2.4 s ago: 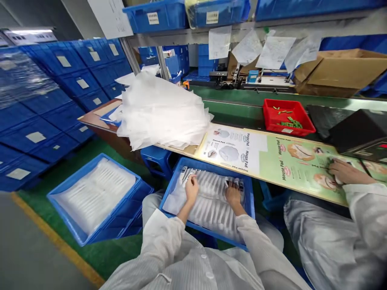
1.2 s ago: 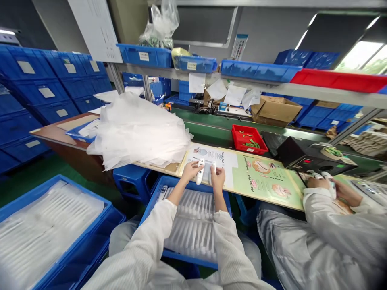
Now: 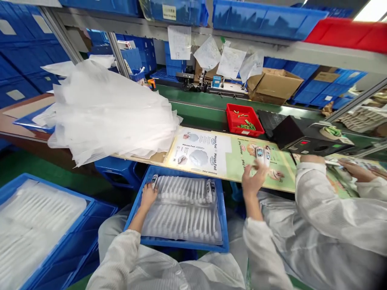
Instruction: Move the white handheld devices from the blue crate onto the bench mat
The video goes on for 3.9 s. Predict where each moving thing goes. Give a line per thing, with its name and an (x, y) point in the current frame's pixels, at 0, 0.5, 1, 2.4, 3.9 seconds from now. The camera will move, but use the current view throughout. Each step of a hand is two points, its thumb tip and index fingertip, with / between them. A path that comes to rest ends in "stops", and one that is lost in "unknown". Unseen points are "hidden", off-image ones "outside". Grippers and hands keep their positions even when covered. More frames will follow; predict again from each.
white handheld device: (154, 182) (152, 181) (153, 185) (198, 161) (260, 155)
white handheld device: (209, 191) (206, 185) hidden (205, 161) (269, 157)
left hand: (156, 186)/(155, 182) (157, 187)/(154, 183) (158, 188)/(154, 187) (199, 151)/(196, 157) (191, 152)/(191, 154)
right hand: (244, 164)/(250, 159) (203, 187)/(204, 182) unknown

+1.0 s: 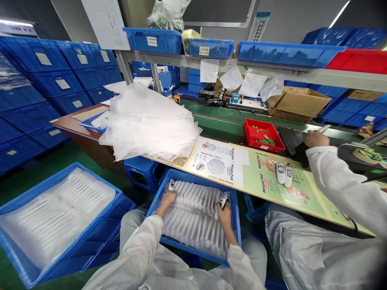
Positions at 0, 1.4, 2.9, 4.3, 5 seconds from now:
white handheld device: (171, 187) (216, 169) (282, 172) hidden hidden
white handheld device: hidden (224, 169) (291, 175) hidden hidden
white handheld device: (227, 199) (227, 199) (226, 198) (245, 181) (290, 176)
left hand: (174, 191)/(171, 189) (218, 160)/(214, 166) (210, 160)/(210, 163) stops

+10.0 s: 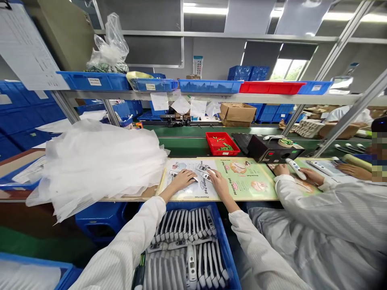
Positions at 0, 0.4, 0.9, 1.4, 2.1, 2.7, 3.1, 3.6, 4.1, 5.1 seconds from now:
white handheld device: (204, 175) (204, 175) (210, 176) (205, 176) (207, 177) (207, 178) (208, 177) (209, 178) (208, 179) (246, 172)
white handheld device: (208, 170) (207, 168) (216, 168) (210, 170) (212, 172) (213, 172) (214, 172) (214, 172) (214, 173) (253, 171)
left hand: (195, 180)/(199, 178) (207, 177)/(204, 172) (205, 174)/(205, 169) (205, 172)/(205, 168) (206, 172)/(207, 171) (205, 174)/(209, 168) (204, 175)/(210, 168) (209, 174)/(211, 169) (209, 174)/(209, 168) (201, 171)/(204, 168)
right hand: (210, 177)/(207, 170) (211, 176)/(209, 170) (223, 172)/(222, 170) (211, 174)/(212, 172) (212, 170)/(214, 168) (212, 171)/(214, 166) (211, 172)/(214, 166) (212, 172)/(218, 165) (212, 173)/(212, 167) (242, 174)/(243, 166)

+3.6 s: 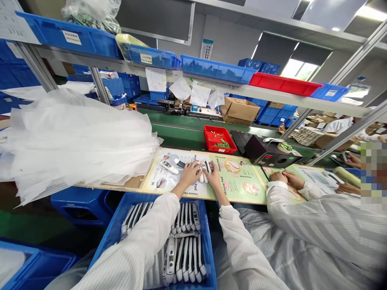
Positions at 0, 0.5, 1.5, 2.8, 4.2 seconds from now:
white handheld device: (200, 174) (199, 175) (239, 172) hidden hidden
white handheld device: (207, 169) (206, 171) (247, 172) (250, 177) hidden
white handheld device: (169, 167) (169, 167) (169, 167) (165, 165) (241, 172)
white handheld device: (178, 163) (178, 163) (178, 163) (190, 168) (250, 174)
left hand: (201, 170)/(204, 165) (202, 170)/(203, 164) (194, 166)/(197, 163) (165, 165)/(168, 171) (167, 167)/(168, 169)
right hand: (205, 168)/(212, 161) (205, 169)/(206, 163) (235, 174)/(238, 165) (191, 165)/(188, 169) (235, 171)/(240, 166)

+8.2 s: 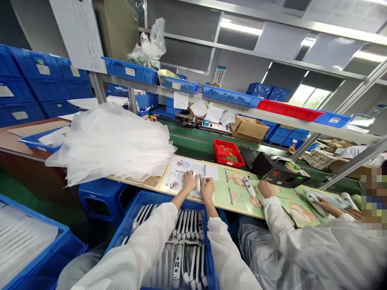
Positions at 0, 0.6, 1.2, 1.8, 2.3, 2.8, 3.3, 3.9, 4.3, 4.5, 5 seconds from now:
white handheld device: (193, 179) (192, 177) (252, 182) (251, 185) (251, 185) (251, 185) (251, 185) (251, 185) (251, 185) (251, 185) hidden
white handheld device: (199, 183) (201, 176) (259, 183) hidden hidden hidden hidden hidden hidden hidden hidden
white handheld device: (177, 265) (177, 265) (177, 265) (177, 265) (175, 264) (176, 237) (194, 186) (215, 179) (237, 179) (238, 184) (238, 184)
white handheld device: (186, 264) (186, 264) (186, 264) (185, 264) (193, 252) (197, 254) (206, 187) (220, 179) (244, 180) (244, 186) (244, 186)
white handheld device: hidden hidden hidden hidden hidden hidden (204, 264) (204, 264) (204, 264) (204, 264) (201, 251)
left hand: (198, 175)/(195, 173) (185, 170)/(186, 170) (193, 175)/(194, 176) (181, 249)/(187, 242) (175, 278)/(180, 263) (178, 235)/(177, 244) (199, 177)/(193, 184) (188, 175)/(189, 176) (192, 176)/(191, 179) (190, 177)/(191, 180) (189, 199)/(190, 204)
right hand: (205, 179)/(205, 181) (191, 181)/(195, 172) (252, 184)/(256, 180) (189, 262)/(180, 253) (192, 256)/(194, 245) (200, 252)/(194, 262) (208, 176)/(205, 183) (211, 181)/(215, 174) (231, 180)/(239, 174) (204, 208)/(202, 203) unknown

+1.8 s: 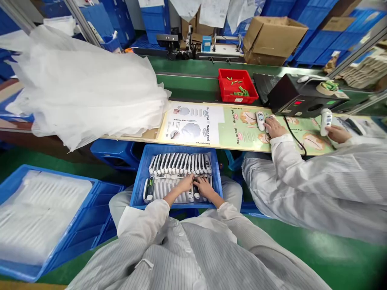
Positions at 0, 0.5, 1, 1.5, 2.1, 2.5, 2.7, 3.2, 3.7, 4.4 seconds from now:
white handheld device: (190, 192) (189, 191) (184, 177) (194, 133) (218, 122) (245, 117) (245, 123) stops
white handheld device: (197, 190) (202, 184) (204, 186) (207, 132) (224, 121) (253, 117) (253, 124) (253, 124) hidden hidden
white handheld device: hidden hidden hidden (205, 192) (205, 192) (205, 192) (205, 192) (205, 192) (187, 190) (176, 153)
white handheld device: hidden hidden hidden (211, 190) (211, 190) (211, 190) (211, 190) (208, 183) (204, 175) (196, 152)
left hand: (192, 183)/(196, 178) (190, 199)/(193, 190) (185, 176)/(186, 182) (199, 123)/(194, 132) (186, 123)/(188, 124) (191, 123)/(191, 127) (189, 124)/(190, 128) (190, 147)/(192, 151) (185, 185)/(189, 190) (177, 150)/(180, 153)
right hand: (199, 189)/(192, 185) (201, 186)/(201, 180) (206, 185)/(202, 191) (210, 120)/(207, 129) (214, 125)/(218, 117) (238, 121)/(247, 112) (207, 153)/(206, 148) unknown

